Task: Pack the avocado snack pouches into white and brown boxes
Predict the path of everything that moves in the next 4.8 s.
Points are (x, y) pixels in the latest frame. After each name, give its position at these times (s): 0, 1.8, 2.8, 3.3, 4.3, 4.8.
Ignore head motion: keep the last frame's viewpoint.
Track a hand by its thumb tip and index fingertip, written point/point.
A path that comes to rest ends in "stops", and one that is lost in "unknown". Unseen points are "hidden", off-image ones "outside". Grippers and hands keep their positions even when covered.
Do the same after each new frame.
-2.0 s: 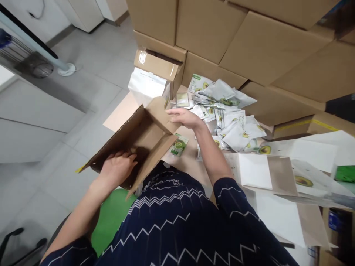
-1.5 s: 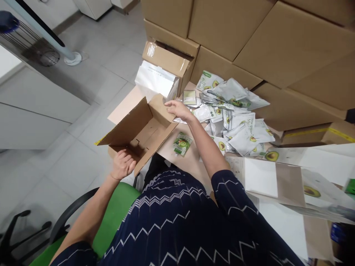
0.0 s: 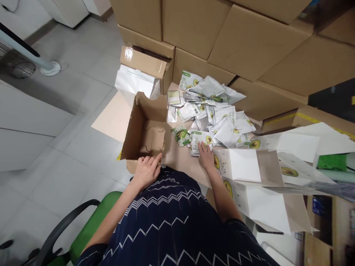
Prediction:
brown cardboard box with yellow tape: (147, 133) (150, 133) (144, 131) (147, 131) (156, 130) (160, 132)
white avocado snack pouch: (201, 143) (155, 157) (154, 158) (154, 157) (161, 161) hidden
white avocado snack pouch: (172, 115) hidden (170, 111) (179, 101) (153, 154) (156, 157)
left hand: (160, 165)/(161, 155) (155, 164)/(149, 150) (152, 163)/(148, 162) (153, 162)/(149, 162) (161, 166)/(155, 157) (160, 163)/(155, 152)
right hand: (202, 155)/(199, 144) (155, 157)/(157, 158) (173, 119)/(172, 120) (188, 94)/(187, 94) (160, 152)/(158, 152) (158, 151)/(158, 155)

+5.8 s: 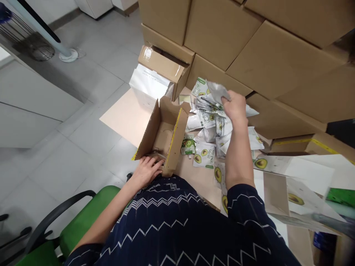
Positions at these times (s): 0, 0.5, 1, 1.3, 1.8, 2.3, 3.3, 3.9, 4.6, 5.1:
brown cardboard box with yellow tape: (164, 137) (163, 136) (170, 136) (170, 137) (167, 136) (156, 134) (161, 135) (163, 133) stops
white avocado snack pouch: (217, 92) (153, 150) (169, 149) (164, 156) (163, 155) (160, 154) (159, 154) (161, 155) (163, 157) hidden
white avocado snack pouch: hidden hidden hidden hidden (223, 100) (223, 100) (220, 104) (185, 114) (156, 147) (159, 150)
left hand: (162, 170)/(164, 161) (160, 171)/(164, 163) (161, 169)/(165, 161) (161, 162)/(162, 152) (162, 169)/(164, 159) (160, 166)/(162, 161) (160, 165)/(160, 162) (162, 165)/(161, 160) (160, 164)/(159, 154) (161, 163)/(161, 151)
right hand: (222, 99)/(220, 100) (168, 147)/(162, 150) (171, 148)/(169, 148) (166, 155)/(165, 156) (181, 135)/(187, 123) (175, 133)/(176, 127) (221, 115)/(220, 114) (210, 110)/(202, 108) (162, 151)/(162, 151) unknown

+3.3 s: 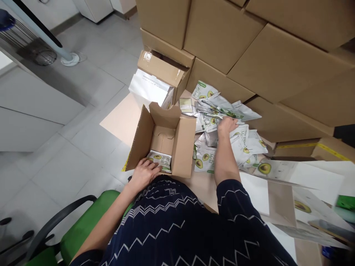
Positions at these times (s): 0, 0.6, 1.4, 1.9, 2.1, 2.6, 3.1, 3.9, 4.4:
white avocado snack pouch: (222, 108) (185, 124) (156, 154) (159, 157) (160, 157) (159, 157) (160, 160) (163, 163) hidden
white avocado snack pouch: hidden hidden hidden (220, 105) (220, 105) (216, 105) (199, 108) (159, 151) (159, 149)
left hand: (160, 172)/(161, 168) (162, 172)/(162, 167) (161, 170)/(159, 160) (161, 170)/(162, 157) (161, 170)/(163, 160) (161, 170)/(163, 162) (162, 170)/(163, 162) (162, 170)/(163, 160) (161, 168)/(161, 151)
right hand: (223, 119)/(221, 118) (212, 120)/(203, 117) (162, 157)/(162, 156) unknown

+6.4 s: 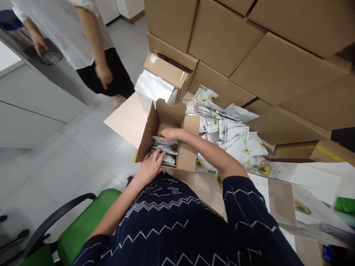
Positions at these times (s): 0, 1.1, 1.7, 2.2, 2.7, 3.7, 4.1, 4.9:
white avocado snack pouch: hidden (214, 110) (216, 105) (166, 131) (164, 142) (163, 140) (167, 140) hidden
white avocado snack pouch: hidden hidden hidden hidden hidden hidden (211, 107) (216, 98)
left hand: (165, 167)/(165, 153) (163, 166)/(164, 147) (163, 167)/(165, 147) (164, 167)/(164, 149) (164, 168)/(164, 149) (165, 168)/(165, 143) (165, 167)/(166, 144) unknown
right hand: (161, 141)/(161, 139) (218, 119)/(217, 118) (239, 99)/(235, 103) (173, 124)/(171, 124) (157, 141)/(157, 136) (167, 145)/(168, 143) (213, 106)/(212, 107) (244, 86)/(234, 88)

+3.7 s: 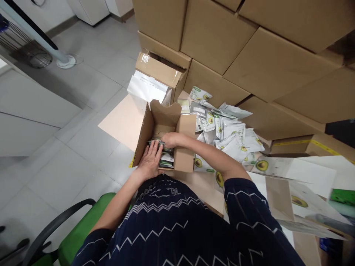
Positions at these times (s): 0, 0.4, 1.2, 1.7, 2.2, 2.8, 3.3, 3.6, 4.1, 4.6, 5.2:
white avocado snack pouch: hidden (207, 106) (210, 98) (160, 136) (163, 137) (163, 137) (163, 137) hidden hidden hidden hidden
white avocado snack pouch: hidden hidden hidden (194, 104) (194, 104) (194, 103) (188, 100) (159, 126) (160, 133) stops
right hand: (164, 147)/(164, 145) (209, 105)/(208, 106) (237, 86)/(227, 88) (158, 132)/(157, 132) (160, 127)/(159, 128) (202, 103)/(199, 102) (209, 102)/(202, 106) (172, 125)/(167, 126) (167, 132)/(165, 134) (183, 114)/(178, 117) (230, 111)/(226, 110)

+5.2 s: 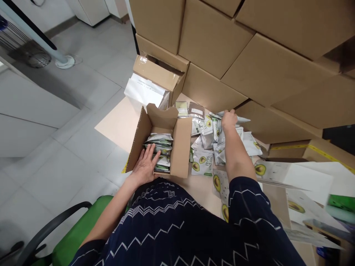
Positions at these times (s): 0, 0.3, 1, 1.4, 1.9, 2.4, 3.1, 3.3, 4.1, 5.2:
white avocado snack pouch: (233, 117) (239, 99) (154, 121) (159, 129) (160, 130) stops
white avocado snack pouch: hidden hidden hidden hidden hidden (209, 123) (209, 123) (209, 123) (206, 127) (202, 132)
right hand: (227, 115)/(224, 113) (245, 99)/(245, 101) (163, 122)/(165, 125) (168, 132)/(166, 132) (168, 129)/(165, 129) (164, 131)/(160, 129) (200, 128)/(202, 125) (197, 130)/(197, 132) (210, 127)/(208, 125) (213, 123)/(211, 123)

